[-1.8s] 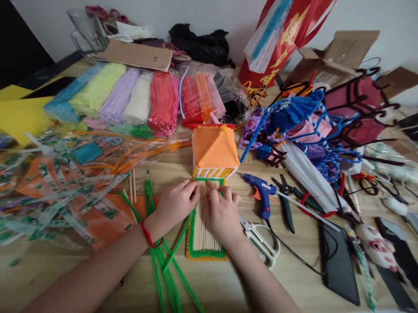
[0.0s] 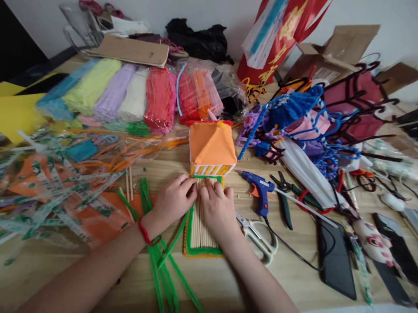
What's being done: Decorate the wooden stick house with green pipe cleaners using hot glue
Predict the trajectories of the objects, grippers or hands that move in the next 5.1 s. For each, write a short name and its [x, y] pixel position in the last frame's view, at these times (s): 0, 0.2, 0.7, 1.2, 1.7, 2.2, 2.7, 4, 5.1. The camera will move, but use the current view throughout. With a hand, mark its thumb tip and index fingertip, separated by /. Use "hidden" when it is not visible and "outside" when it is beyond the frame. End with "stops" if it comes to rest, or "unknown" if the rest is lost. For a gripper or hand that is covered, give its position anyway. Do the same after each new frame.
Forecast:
right hand: [203, 198]/[200, 192] [206, 197]/[203, 195] [211, 198]/[208, 186] [214, 200]/[210, 190] [217, 200]/[212, 189] [211, 198]/[209, 193] [201, 198]/[201, 195] [204, 193]/[201, 191] [202, 192]/[199, 189]

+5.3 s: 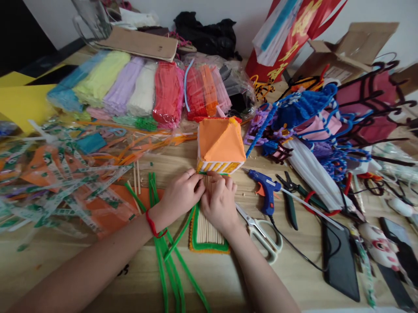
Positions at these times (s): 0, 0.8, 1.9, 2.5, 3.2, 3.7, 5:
blue hot glue gun: [267, 184] [267, 184] [267, 184] [267, 183] [267, 183] [254, 189] [231, 182]
green pipe cleaner: [186, 223] [186, 224] [186, 221] [187, 220] [178, 168] [180, 158] [183, 157]
left hand: [201, 182]/[202, 182] [201, 182]/[202, 183] [196, 180]/[203, 178] [194, 191]/[209, 184] [199, 177]/[203, 175] stops
right hand: [208, 191]/[208, 181] [207, 193]/[206, 183] [224, 190]/[227, 186] [269, 191]/[265, 192] [261, 189]/[272, 193] [240, 204]/[250, 205] [229, 195]/[232, 196]

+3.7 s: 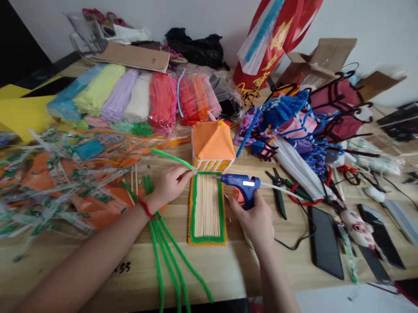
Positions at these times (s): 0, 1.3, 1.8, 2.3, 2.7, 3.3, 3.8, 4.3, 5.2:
blue hot glue gun: [245, 184] [225, 179] [226, 179] [225, 180] [226, 183] [227, 190] [229, 201] [230, 212] [231, 224]
green pipe cleaner: [176, 159] [179, 158] [179, 173] [183, 169] [182, 167] [183, 167] [184, 168] stops
left hand: [195, 173]/[195, 173] [195, 173]/[194, 174] [196, 177]/[198, 177] [196, 178]/[198, 177] [196, 177]/[196, 177] stops
right hand: [232, 197]/[241, 198] [223, 191]/[226, 192] [224, 191]/[226, 193] [224, 194]/[226, 195] [225, 197]/[227, 197] [228, 204]/[229, 207] [230, 216]/[233, 220] [231, 227]/[235, 232] [234, 240]/[235, 242]

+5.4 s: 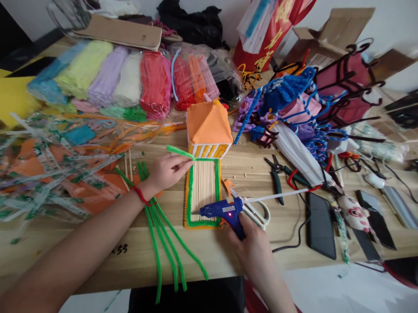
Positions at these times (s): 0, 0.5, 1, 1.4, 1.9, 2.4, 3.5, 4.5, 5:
blue hot glue gun: [226, 210] [228, 215] [260, 188] [255, 174] stops
green pipe cleaner: [182, 153] [182, 152] [201, 179] [207, 194] [195, 200] [202, 194] [194, 194] [192, 197] [191, 197]
left hand: [192, 164]/[190, 165] [193, 164]/[191, 164] [192, 168]/[195, 165] [192, 169]/[199, 169] [187, 162]/[193, 160] [195, 160]/[187, 157] stops
right hand: [229, 226]/[231, 228] [231, 232]/[232, 235] [246, 207]/[259, 203] [251, 184]/[265, 177] [204, 201]/[188, 189] [208, 198]/[196, 188] [202, 205]/[191, 195] [203, 218]/[189, 208] [201, 223]/[187, 216]

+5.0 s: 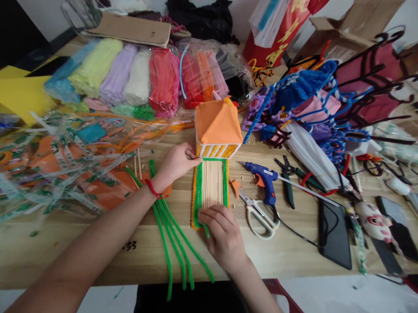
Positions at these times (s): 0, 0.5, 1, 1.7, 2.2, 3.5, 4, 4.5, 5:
left hand: [202, 160]/[195, 156] [202, 160]/[195, 157] [202, 160]/[195, 156] [202, 160]/[195, 156] [201, 160]/[195, 156] [184, 185]/[205, 180] [185, 184]/[207, 182] [183, 187]/[205, 187] [184, 198]/[205, 197]
right hand: [209, 225]/[195, 217] [207, 230]/[197, 226] [207, 231]/[198, 224] [207, 232]/[196, 225] [207, 232]/[195, 226] [207, 232]/[196, 228] stops

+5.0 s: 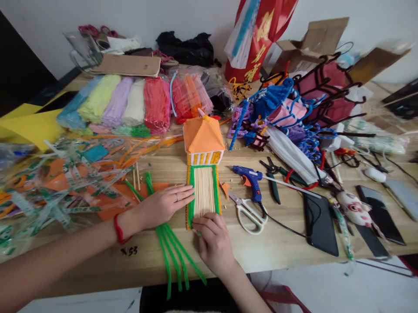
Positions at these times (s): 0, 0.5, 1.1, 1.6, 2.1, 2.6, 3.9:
left hand: [179, 202]/[197, 200] [176, 196]/[196, 190] [178, 205]/[197, 202] [184, 221]/[196, 214] [184, 231]/[197, 221] [185, 239]/[199, 224] [191, 233]/[200, 231]
right hand: [201, 232]/[190, 230] [201, 230]/[190, 228] [200, 230]/[190, 229] [200, 233]/[192, 232] [200, 235]/[195, 235] [203, 235]/[197, 237] [248, 181]/[258, 183]

